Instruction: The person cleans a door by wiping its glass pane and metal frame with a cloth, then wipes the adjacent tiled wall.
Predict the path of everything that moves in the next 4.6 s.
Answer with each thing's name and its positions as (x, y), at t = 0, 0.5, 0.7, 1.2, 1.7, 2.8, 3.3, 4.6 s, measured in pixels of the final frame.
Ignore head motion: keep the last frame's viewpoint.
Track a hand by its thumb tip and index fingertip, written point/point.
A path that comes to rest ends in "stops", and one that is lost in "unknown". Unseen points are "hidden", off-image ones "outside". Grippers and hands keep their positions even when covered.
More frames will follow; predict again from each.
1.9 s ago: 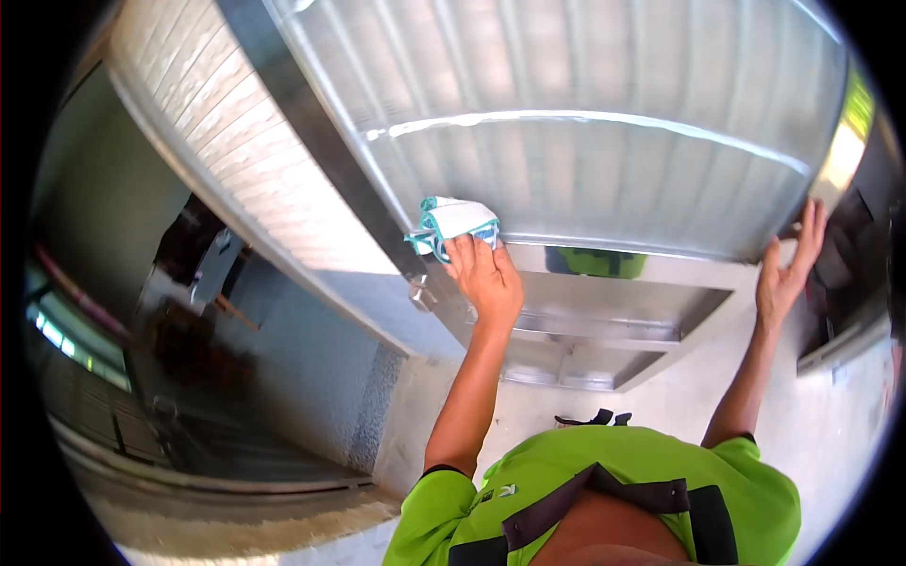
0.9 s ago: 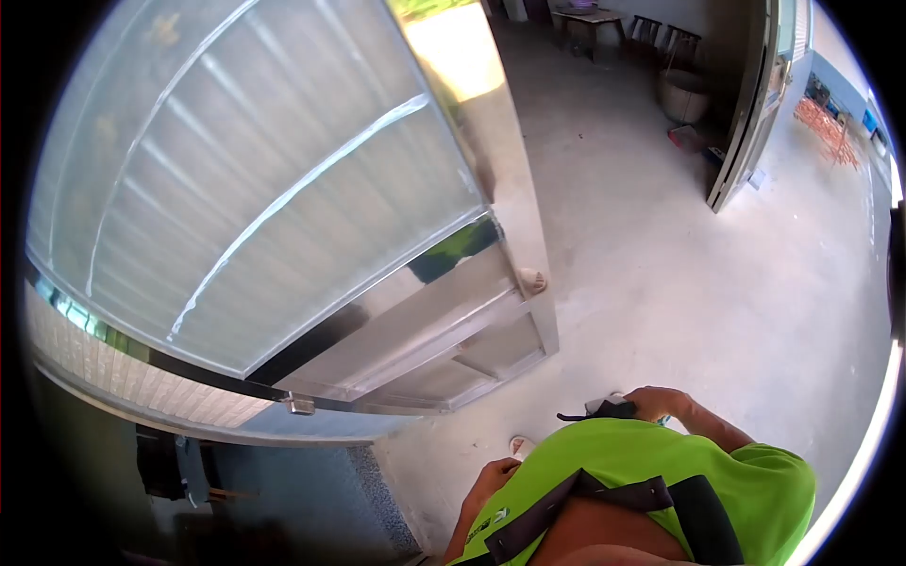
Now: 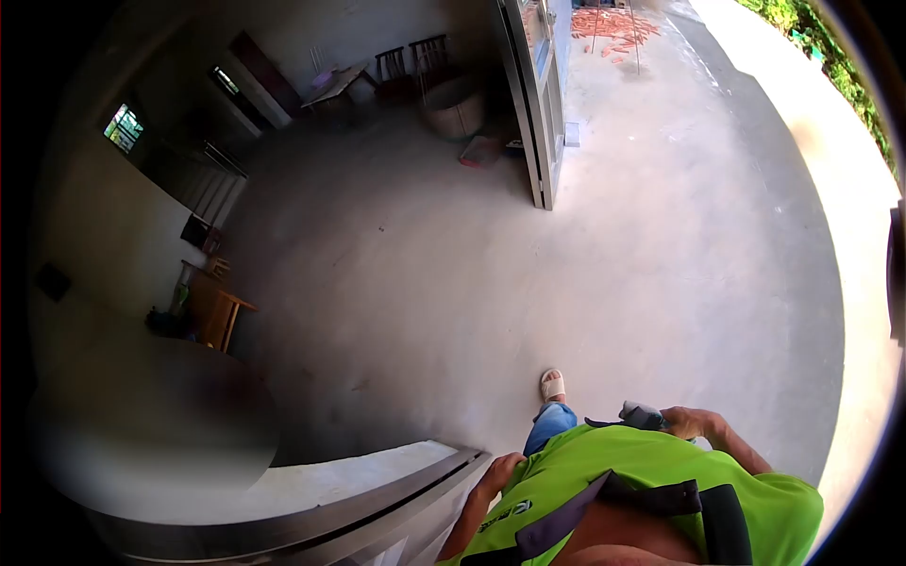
white and teal patterned cloth: (646, 417) (644, 310) (659, 257) (679, 179) (656, 122) outside outside outside
left hand: (522, 463)/(525, 464) (526, 379)/(530, 378) (547, 337)/(546, 337) (607, 190)/(612, 197) (595, 106)/(595, 112) (617, 90)/(620, 93) (609, 98)/(613, 102) (588, 91)/(591, 100)
right hand: (656, 440)/(656, 432) (655, 324)/(659, 323) (672, 267)/(675, 270) (697, 187)/(695, 193) (670, 126)/(667, 135) outside outside outside

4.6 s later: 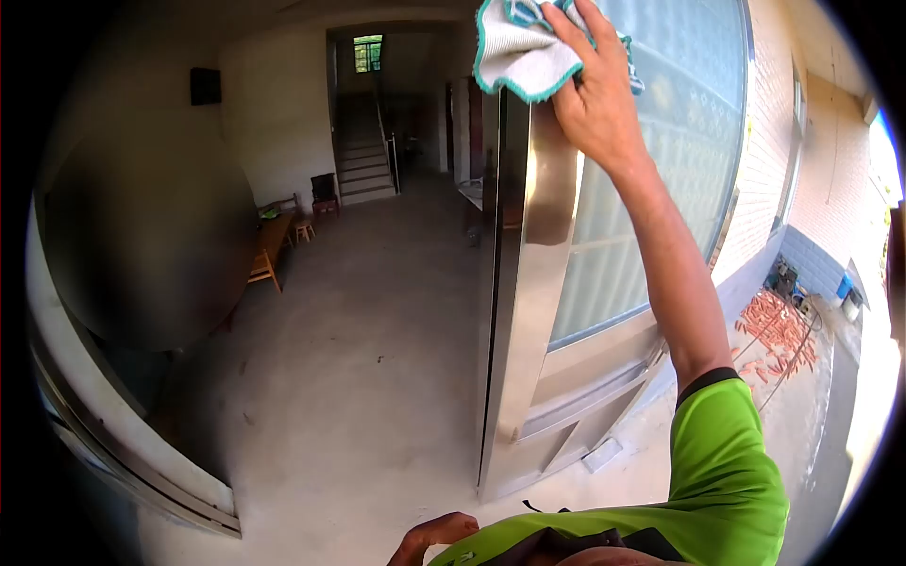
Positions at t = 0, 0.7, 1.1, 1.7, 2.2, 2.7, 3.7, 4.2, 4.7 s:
white and teal patterned cloth: (545, 45) (510, 184) (503, 264) (501, 232) (499, 164) (492, 191) (491, 254) (487, 290) (475, 174)
left hand: (479, 536)/(476, 541) (442, 543)/(446, 547) (450, 544)/(449, 549) (447, 544)/(446, 550) (450, 546)/(449, 550) (444, 542)/(445, 548) (491, 273)/(483, 249) (485, 310)/(490, 296) (475, 187)/(490, 183)
right hand: (562, 61)/(555, 8) (527, 197)/(508, 146) (511, 276)/(502, 236) (516, 251)/(500, 199) (521, 179)/(500, 123) (522, 205)/(497, 149) (488, 26)/outside (507, 18)/outside (512, 14)/outside

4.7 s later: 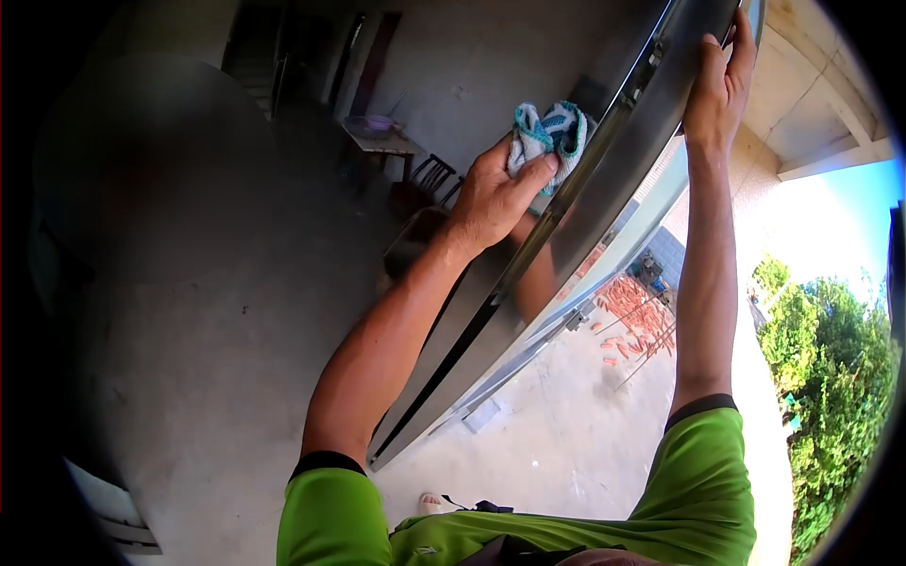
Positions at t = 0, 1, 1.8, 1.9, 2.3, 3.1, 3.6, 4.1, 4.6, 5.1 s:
white and teal patterned cloth: (545, 141) (489, 242) (500, 242) (488, 265) (453, 337) (708, 28) outside (678, 89) (483, 334) (435, 398)
left hand: (553, 161)/(552, 157) (485, 258)/(485, 258) (503, 262)/(500, 245) (495, 287)/(489, 262) (464, 362)/(453, 336) (721, 92)/(703, 20) outside (699, 92)/(686, 96) (492, 353)/(485, 347) (440, 413)/(446, 400)
right hand: (708, 36)/(735, 7) (707, 33)/(733, 12) (713, 42)/(733, 11) (712, 42)/(736, 11) (715, 48)/(746, 20) (640, 231)/(664, 198) (596, 259)/(622, 229) stops

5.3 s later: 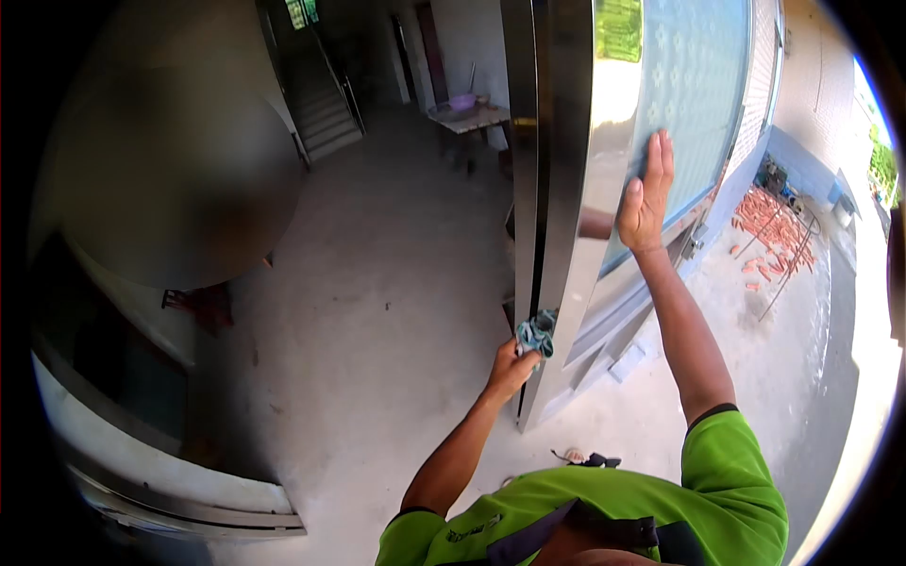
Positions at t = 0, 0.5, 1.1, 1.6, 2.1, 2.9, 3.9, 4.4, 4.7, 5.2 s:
white and teal patterned cloth: (535, 335) (530, 189) hidden hidden outside (521, 321) (507, 35) (502, 33) (492, 38) (485, 38)
left hand: (539, 352)/(544, 340) (538, 197)/(547, 190) unknown
right hand: (637, 179)/(657, 137) (642, 183)/(659, 141) (639, 189)/(655, 146) (641, 189)/(655, 147) (642, 186)/(658, 143) (640, 183)/(656, 143) (655, 186)/(668, 146) (871, 337)/(881, 303) (876, 345)/(879, 328) (875, 348)/(872, 357)

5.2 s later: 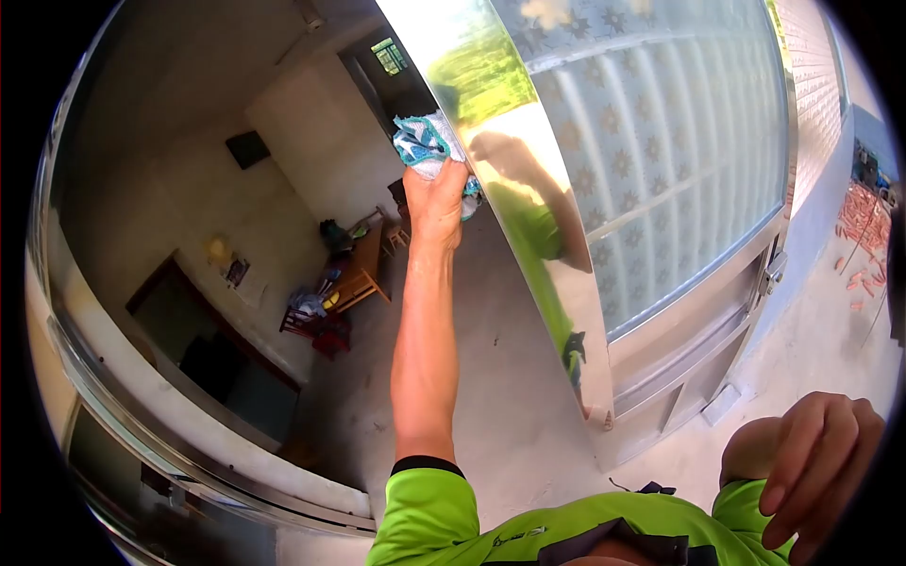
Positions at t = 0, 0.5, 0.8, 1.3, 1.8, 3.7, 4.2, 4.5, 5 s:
white and teal patterned cloth: (429, 151) (430, 150) (428, 150) (351, 25) (391, 87) hidden hidden hidden hidden
left hand: (463, 148)/(459, 131) (462, 142)/(459, 126) (468, 146)/(466, 130) (361, 9)/(370, 1) (400, 82)/(408, 73) unknown

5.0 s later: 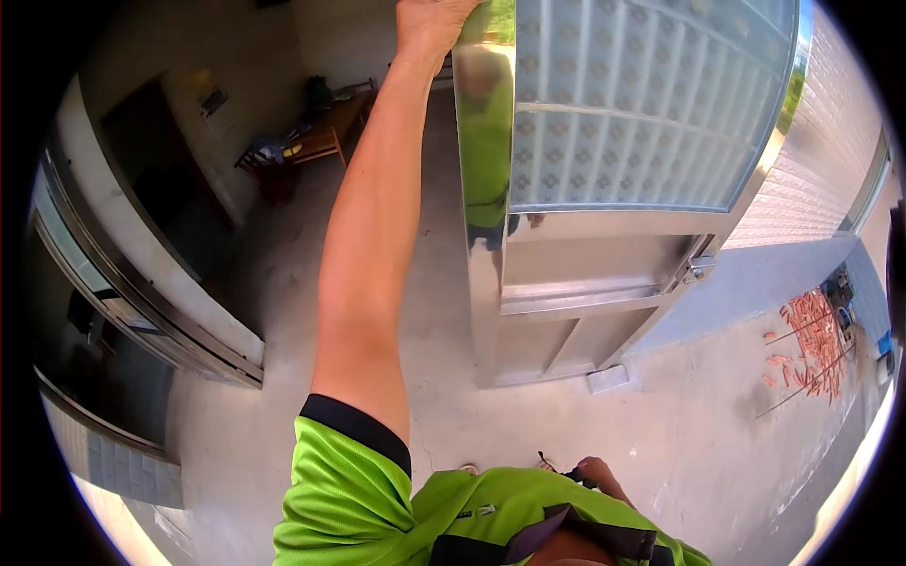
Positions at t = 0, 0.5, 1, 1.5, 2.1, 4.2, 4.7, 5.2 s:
white and teal patterned cloth: hidden (460, 182) (467, 265) (462, 271) (459, 100) outside outside (429, 158)
left hand: outside (485, 191)/(476, 170) (486, 273)/(480, 258) (481, 279)/(473, 265) (494, 103)/(475, 99) unknown
right hand: (576, 467)/(577, 469) (581, 465)/(581, 466) (764, 526)/(756, 466) (753, 564)/outside (621, 475)/(626, 478) unknown

